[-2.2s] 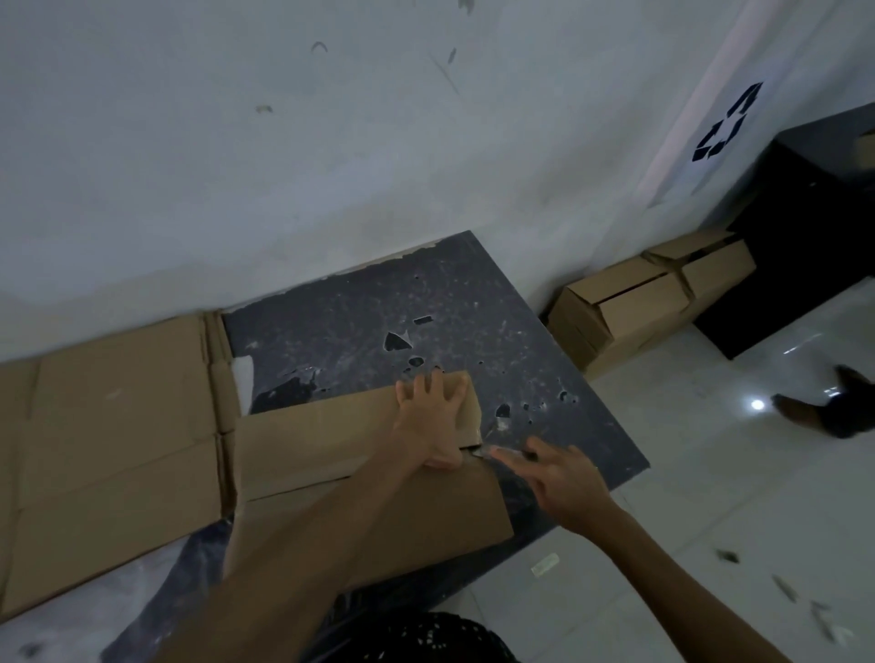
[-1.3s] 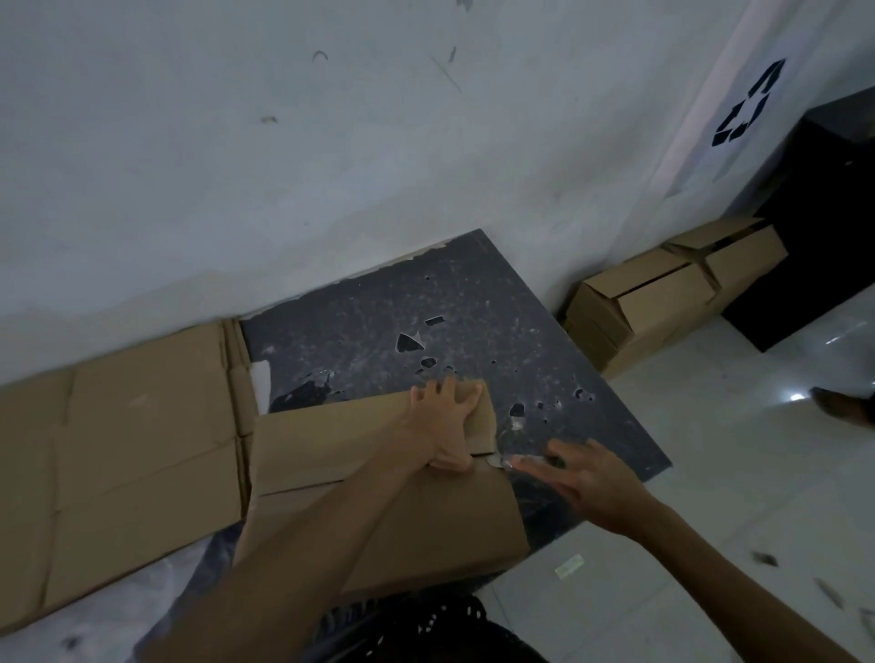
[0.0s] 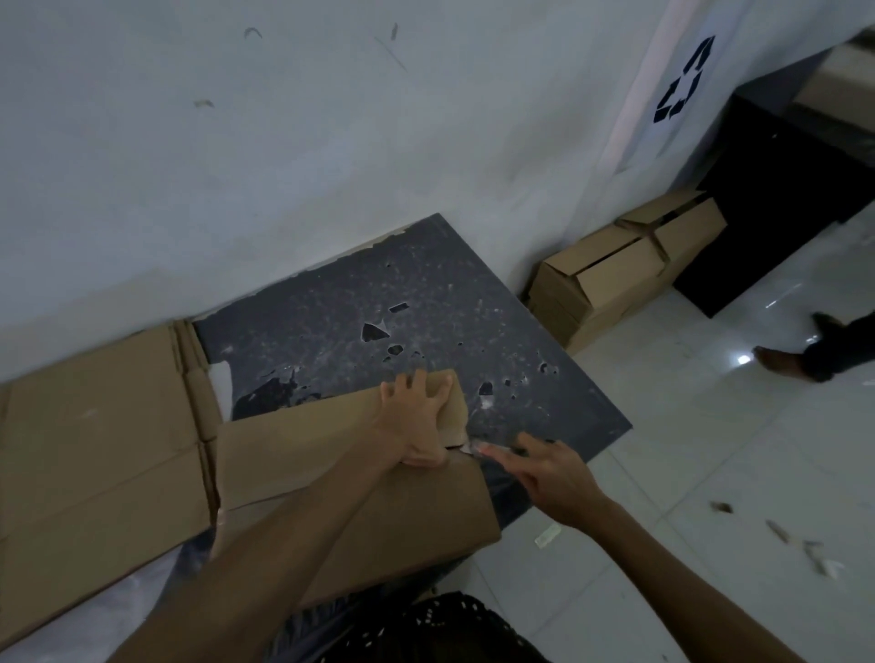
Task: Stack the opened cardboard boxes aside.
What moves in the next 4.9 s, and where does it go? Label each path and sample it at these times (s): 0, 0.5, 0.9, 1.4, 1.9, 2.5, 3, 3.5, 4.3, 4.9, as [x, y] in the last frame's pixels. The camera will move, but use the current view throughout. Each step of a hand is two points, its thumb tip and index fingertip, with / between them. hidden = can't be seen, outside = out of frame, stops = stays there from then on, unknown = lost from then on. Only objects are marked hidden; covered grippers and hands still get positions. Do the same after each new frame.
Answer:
brown cardboard box marked Pico: [350, 481] [350, 487] [348, 489] [348, 493] [349, 491] [346, 496] [349, 499] [346, 504] stops
green utility knife: [503, 451] [504, 454] [506, 458] [539, 484] [503, 474] [501, 474] [512, 481] [507, 482] [466, 422] [480, 451]
left hand: [441, 453]/[451, 375] [436, 456]/[450, 378] [437, 460]/[451, 382] [444, 461]/[450, 382] [446, 460]/[451, 380] [442, 465]/[455, 390] [444, 475]/[451, 401] [436, 459]/[430, 441] [429, 494]/[436, 482] [455, 494]/[432, 495]
right hand: [510, 459]/[482, 435] [510, 465]/[481, 441] [515, 470]/[484, 444] [527, 499]/[504, 451] [553, 509]/[498, 459] [529, 493]/[491, 457] [551, 507]/[502, 464] [534, 508]/[491, 468] [466, 436]/[462, 418] [492, 453]/[484, 453]

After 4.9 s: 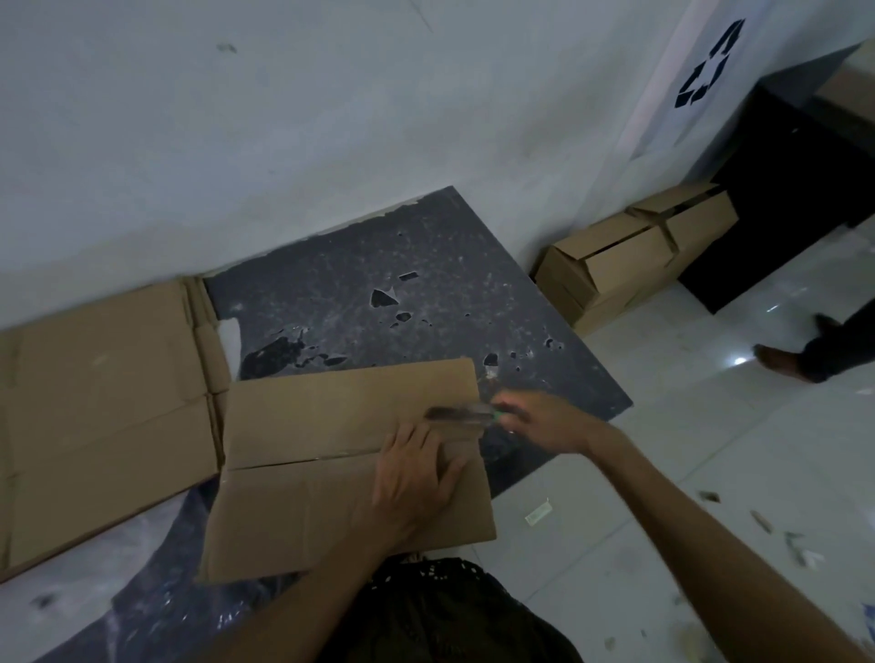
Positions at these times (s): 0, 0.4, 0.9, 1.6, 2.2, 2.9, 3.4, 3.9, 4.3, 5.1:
brown cardboard box marked Pico: [350, 462] [350, 462] [355, 465] [352, 468] [362, 464] [354, 466] [352, 463] [347, 464] [346, 464] [329, 467]
green utility knife: [485, 413] [502, 419] [528, 456] [384, 432] [150, 530] [108, 513] [110, 517] [69, 528] [102, 486] [99, 483]
left hand: [459, 452]/[435, 453] [463, 455]/[437, 455] [463, 461]/[444, 464] [392, 413]/[400, 416] [203, 515]/[214, 486] [198, 498]/[211, 471] [201, 503]/[207, 473] [137, 498]/[166, 494] [188, 453]/[206, 460] [195, 466]/[201, 477]
right hand: [497, 415]/[489, 415] [510, 418]/[502, 415] [524, 455]/[533, 468] [400, 445]/[388, 426] [334, 465]/[292, 383] [319, 461]/[283, 390] [302, 456]/[264, 385] [271, 460]/[271, 391] [272, 456]/[279, 470] [224, 500]/[239, 490]

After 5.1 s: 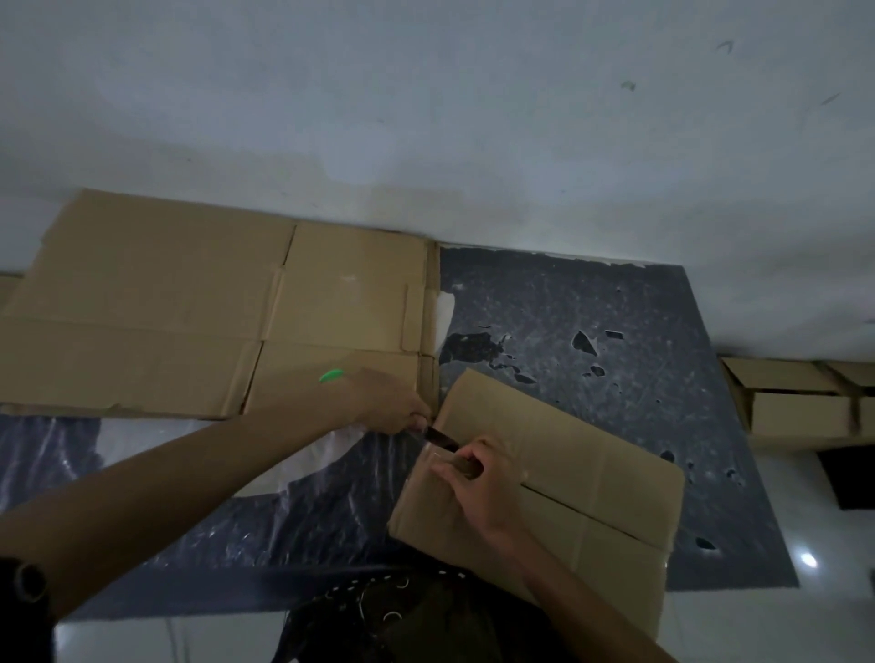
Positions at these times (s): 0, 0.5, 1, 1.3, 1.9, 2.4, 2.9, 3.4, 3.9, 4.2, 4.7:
brown cardboard box marked Pico: [541, 495] [541, 497] [539, 495] [539, 497] [540, 497] [542, 500] [542, 499] [547, 501] [557, 507] [566, 508] [558, 484]
green utility knife: [394, 413] [387, 420] [387, 427] [387, 431] [383, 434] [382, 438] [373, 448] [323, 470] [353, 504] stops
left hand: [422, 424]/[413, 431] [425, 427]/[423, 433] [424, 436]/[417, 445] [422, 440]/[412, 449] [419, 443]/[415, 451] [415, 449]/[410, 455] [415, 461]/[407, 467] [347, 463]/[359, 445] [450, 429]/[439, 452] [479, 347]/[494, 376] [526, 454]/[484, 377]
right hand: [429, 464]/[453, 466] [430, 463]/[448, 470] [426, 471]/[444, 470] [420, 469]/[440, 473] [417, 468]/[434, 468] [426, 472]/[439, 472] [425, 483]/[442, 480] [436, 484]/[442, 468] [475, 496]/[471, 486] [537, 600]/[527, 559] [574, 506]/[679, 479]

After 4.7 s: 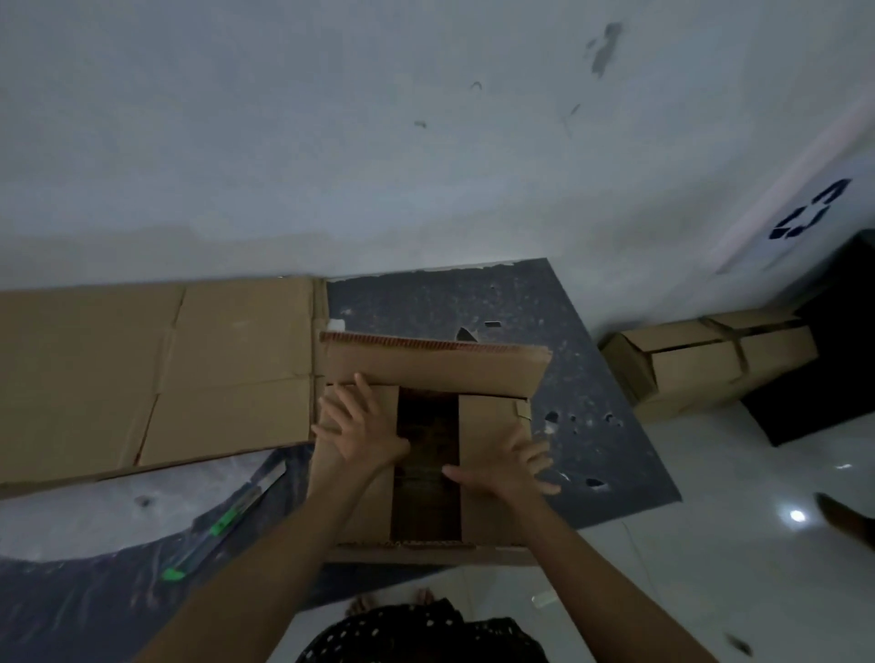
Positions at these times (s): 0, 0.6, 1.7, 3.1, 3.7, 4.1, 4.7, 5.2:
brown cardboard box marked Pico: [431, 451] [481, 356] [495, 369] [480, 357] [493, 373] [479, 373] [477, 391] [399, 404]
left hand: [404, 434]/[352, 374] [421, 335]/[388, 281] [408, 275]/[400, 253] [317, 355]/[330, 359] [386, 362]/[388, 386] [411, 427]/[418, 421] [335, 265]/[348, 259] [198, 324]/[222, 329]
right hand: [443, 465]/[532, 422] [535, 354]/[598, 311] [356, 346]/[428, 303] [378, 410]/[387, 373] [454, 360]/[479, 360] [440, 387]/[450, 367] [528, 384]/[505, 366] [334, 411]/[314, 383]

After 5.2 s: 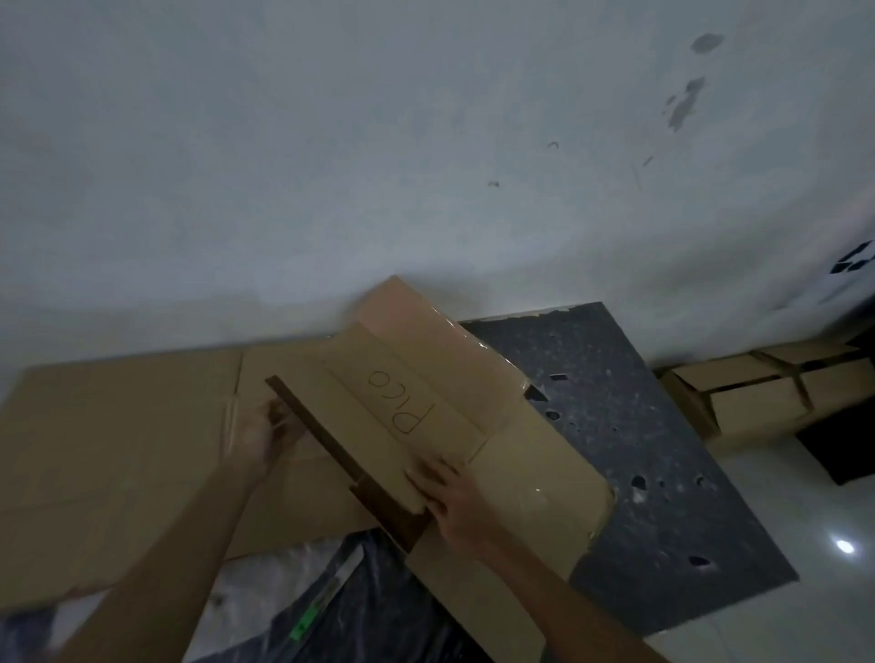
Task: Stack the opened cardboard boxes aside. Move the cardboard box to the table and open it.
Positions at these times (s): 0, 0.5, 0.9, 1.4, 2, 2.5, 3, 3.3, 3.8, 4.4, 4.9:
brown cardboard box marked Pico: [451, 458] [446, 462] [431, 468] [236, 449] [188, 458] [128, 467] [189, 456] stops
brown cardboard box marked Pico: hidden hidden hidden hidden hidden outside outside outside [52, 548] [13, 615] outside
left hand: [272, 401]/[298, 405] [369, 481]/[362, 478] [335, 504]/[327, 488] [156, 560]/[147, 552] [132, 543]/[138, 561] outside outside outside [21, 613]/[6, 632] outside outside

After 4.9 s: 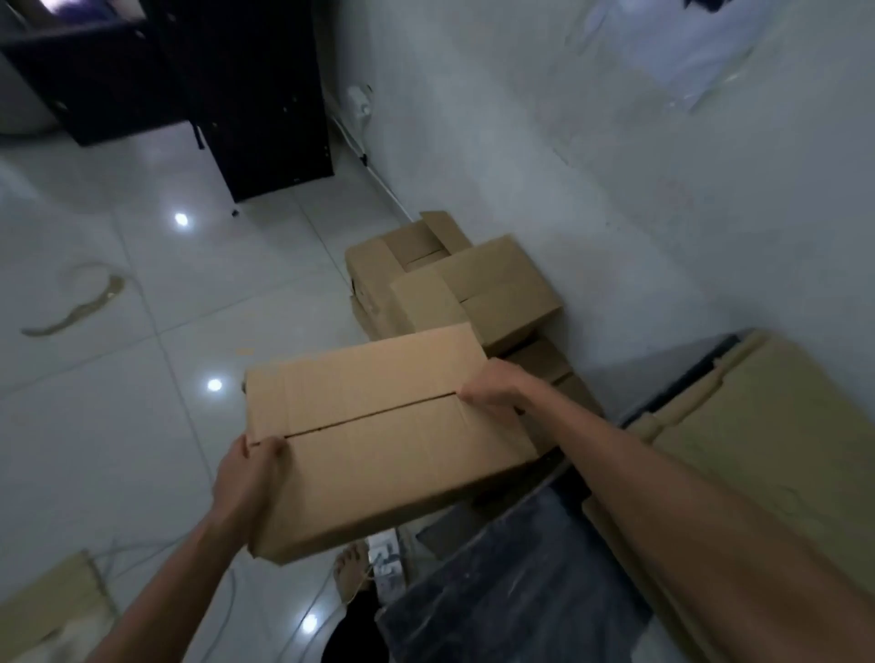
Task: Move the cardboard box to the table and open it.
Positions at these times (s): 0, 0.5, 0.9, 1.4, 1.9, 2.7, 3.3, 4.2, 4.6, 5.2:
brown cardboard box marked Pico: [383, 435] [596, 538] outside outside hidden outside outside stops
left hand: [276, 436]/[266, 436] [337, 483]/[305, 433] outside/[732, 641] outside outside outside outside outside outside outside
right hand: [462, 393]/[477, 392] [853, 468]/[863, 405] outside unknown

